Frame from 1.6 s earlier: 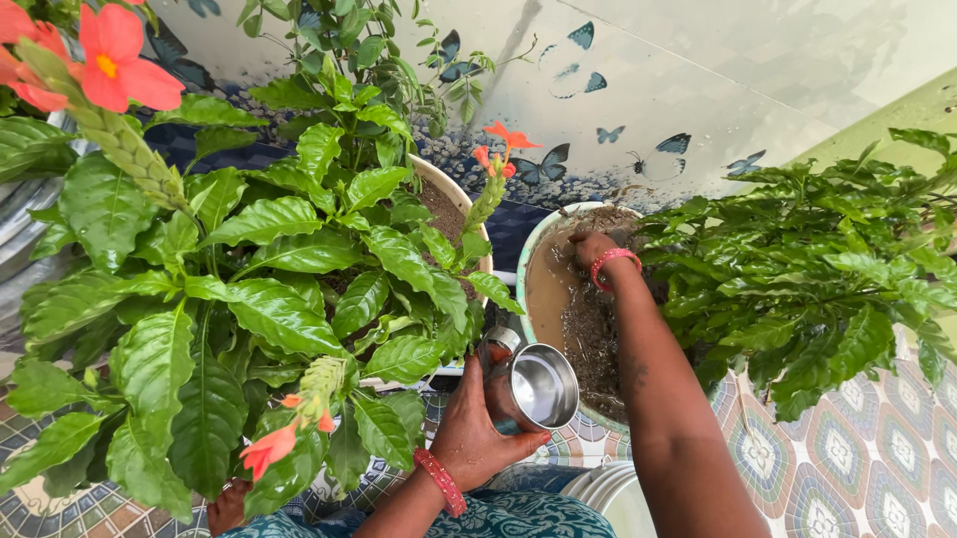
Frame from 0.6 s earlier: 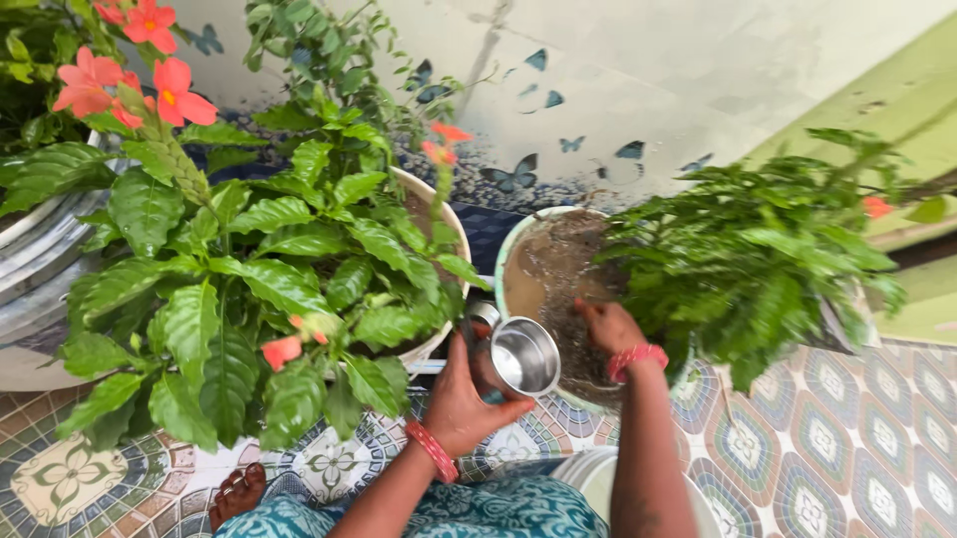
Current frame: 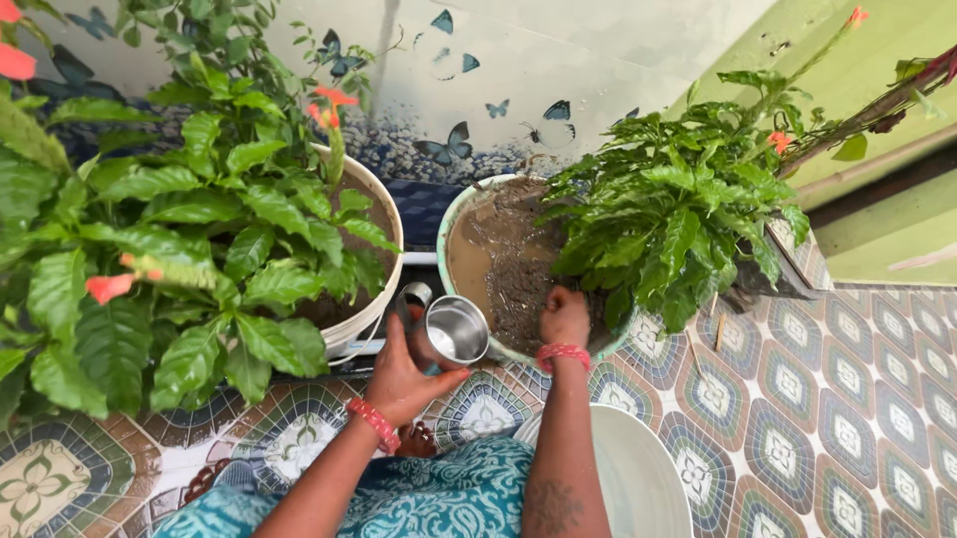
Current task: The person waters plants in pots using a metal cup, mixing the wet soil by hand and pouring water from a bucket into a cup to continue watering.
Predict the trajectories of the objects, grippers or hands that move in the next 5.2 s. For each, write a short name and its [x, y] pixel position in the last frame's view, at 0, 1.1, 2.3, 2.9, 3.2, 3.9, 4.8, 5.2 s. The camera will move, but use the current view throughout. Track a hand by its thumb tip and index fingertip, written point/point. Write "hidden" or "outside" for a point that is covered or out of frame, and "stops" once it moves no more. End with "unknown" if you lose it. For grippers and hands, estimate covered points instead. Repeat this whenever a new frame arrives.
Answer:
left hand: [468, 374]/[422, 311] [465, 370]/[414, 306] [461, 363]/[412, 301] [458, 364]/[411, 296] [457, 365]/[409, 298] [463, 361]/[418, 299] stops
right hand: [544, 310]/[554, 310] [501, 253]/[497, 243] [526, 263]/[529, 255] [537, 323]/[517, 320] [503, 323]/[492, 329] [475, 271]/[467, 277] [508, 228]/[496, 223] [482, 269]/[483, 253]

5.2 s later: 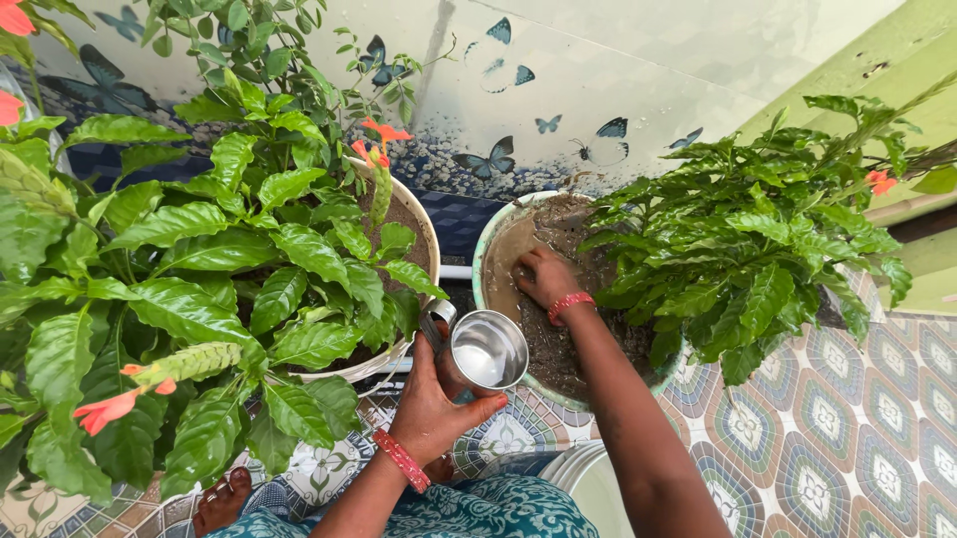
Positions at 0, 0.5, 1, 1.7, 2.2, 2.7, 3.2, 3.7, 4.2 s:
stainless steel cup with handle: [483, 353] [482, 356] [482, 347] [453, 341] [456, 345] [462, 346] stops
left hand: [505, 399]/[454, 323] [502, 402]/[451, 324] [503, 394]/[453, 317] [473, 388]/[412, 312] [475, 395]/[440, 326] [482, 397]/[439, 322] stops
right hand: [516, 280]/[517, 262] [564, 315]/[565, 303] [561, 309]/[563, 285] [565, 335]/[563, 320] [604, 376]/[594, 361] [660, 372]/[663, 360] [686, 331]/[708, 336] [664, 326]/[681, 330] [567, 377]/[555, 346]

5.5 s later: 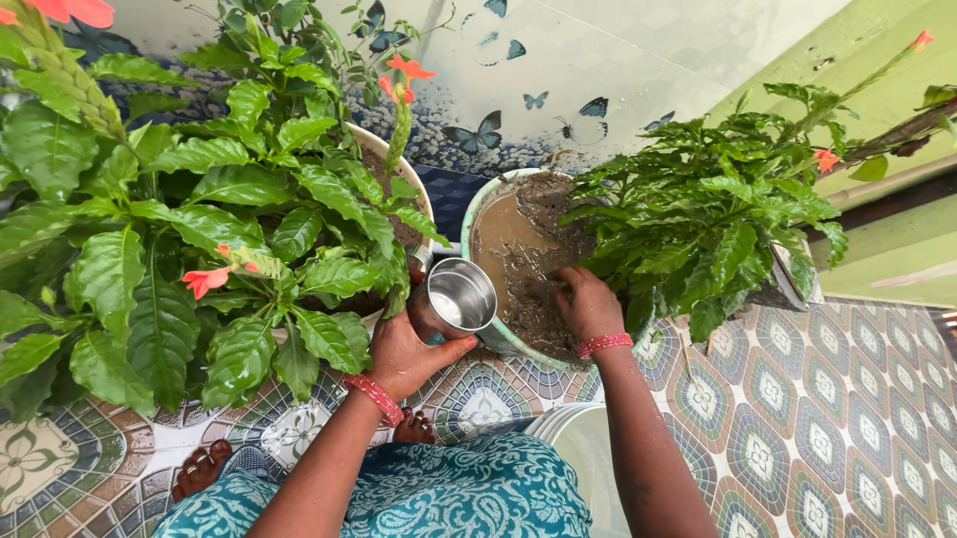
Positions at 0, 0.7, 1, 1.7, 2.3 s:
right hand: [558, 292]/[555, 275] [528, 335]/[523, 314] [588, 315]/[590, 295] [557, 303]/[555, 294] [559, 267]/[564, 261]

